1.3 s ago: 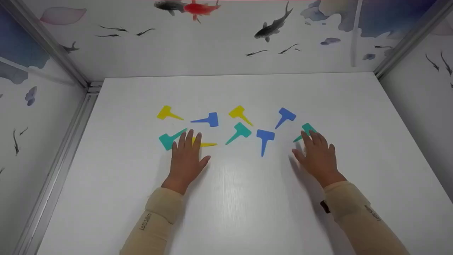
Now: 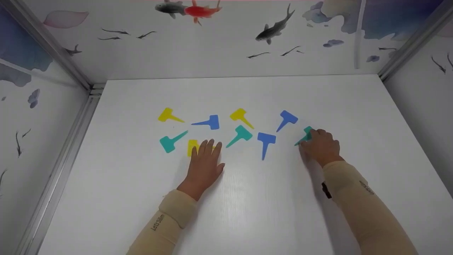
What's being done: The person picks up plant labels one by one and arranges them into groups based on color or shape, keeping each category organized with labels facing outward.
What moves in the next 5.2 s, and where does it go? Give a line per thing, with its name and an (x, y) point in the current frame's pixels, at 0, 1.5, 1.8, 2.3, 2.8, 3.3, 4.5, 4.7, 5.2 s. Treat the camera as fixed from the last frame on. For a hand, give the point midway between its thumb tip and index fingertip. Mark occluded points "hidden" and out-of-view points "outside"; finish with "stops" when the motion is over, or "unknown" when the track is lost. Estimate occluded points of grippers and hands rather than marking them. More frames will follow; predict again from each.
teal T-shaped plant label: (307, 135) (308, 138) (308, 141) (310, 148) (315, 157) (322, 164) (341, 171) (344, 172) (348, 174)
left hand: (226, 154) (229, 153) (232, 155) (237, 158) (241, 161) (243, 164) stops
right hand: (309, 138) (311, 138) (310, 139) (311, 146) (316, 155) (322, 161) (339, 170) (341, 171) (345, 172)

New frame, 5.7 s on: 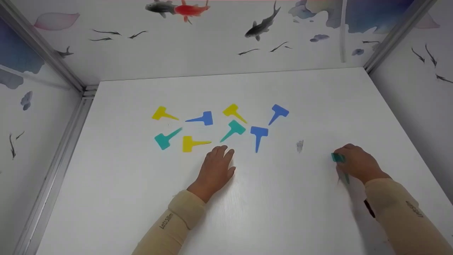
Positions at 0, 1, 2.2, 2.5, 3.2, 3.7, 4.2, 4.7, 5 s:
teal T-shaped plant label: (342, 161) (346, 161) (351, 160) stops
left hand: (237, 159) (238, 159) (235, 156) (233, 155) (230, 147) (231, 140) stops
right hand: (338, 161) (342, 159) (355, 169) (354, 175) (352, 179) (354, 179) unknown

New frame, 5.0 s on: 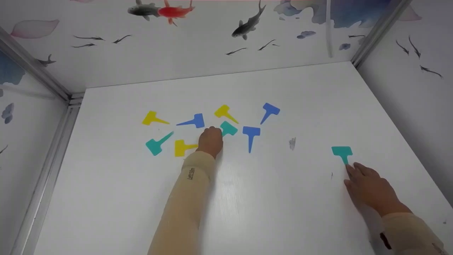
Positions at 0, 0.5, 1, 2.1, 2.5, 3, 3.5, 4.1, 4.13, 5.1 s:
teal T-shaped plant label: (226, 130) (229, 138) (230, 147) (231, 151) (231, 152) (230, 155) (233, 159) (241, 164) (241, 164) (259, 165)
left hand: (223, 138) (225, 145) (226, 155) (237, 148) (239, 150) (237, 152) (240, 156) (248, 160) (248, 160) (265, 162)

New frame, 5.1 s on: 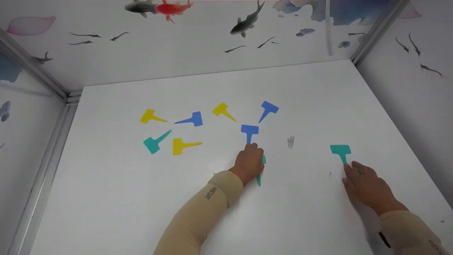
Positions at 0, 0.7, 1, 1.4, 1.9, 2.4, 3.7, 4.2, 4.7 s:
teal T-shaped plant label: (257, 164) (265, 159) (268, 158) (272, 157) stops
left hand: (263, 160) (270, 155) (273, 154) (276, 152) (280, 151) (275, 148) (248, 150) (242, 152) (230, 150)
right hand: (345, 173) (346, 174) (351, 180) (349, 178) (346, 173) (330, 168) (280, 159) (274, 154) (275, 154)

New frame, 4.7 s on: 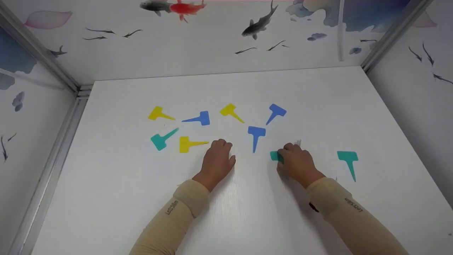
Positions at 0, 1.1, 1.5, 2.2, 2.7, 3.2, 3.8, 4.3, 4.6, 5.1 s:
teal T-shaped plant label: (280, 159) (302, 164) (309, 162) (318, 160) (321, 158) stops
left hand: (236, 151) (232, 158) (234, 161) (235, 162) (237, 162) stops
right hand: (282, 157) (303, 161) (310, 160) (319, 158) (322, 157) (329, 157) (330, 172) (332, 176) stops

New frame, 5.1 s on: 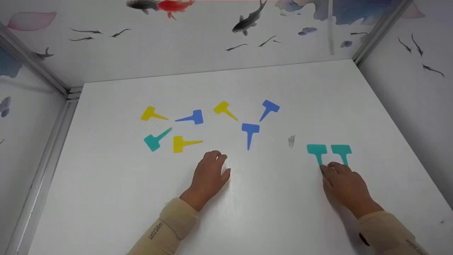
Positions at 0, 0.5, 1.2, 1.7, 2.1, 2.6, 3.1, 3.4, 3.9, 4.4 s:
teal T-shaped plant label: (156, 140) (156, 140) (156, 140) (156, 140) (155, 140) (155, 139) (147, 146) (144, 151) (146, 159) (147, 159)
left hand: (231, 163) (232, 164) (208, 150) (171, 143) (158, 139) (155, 140) (149, 146) (149, 150) (151, 154) (148, 152)

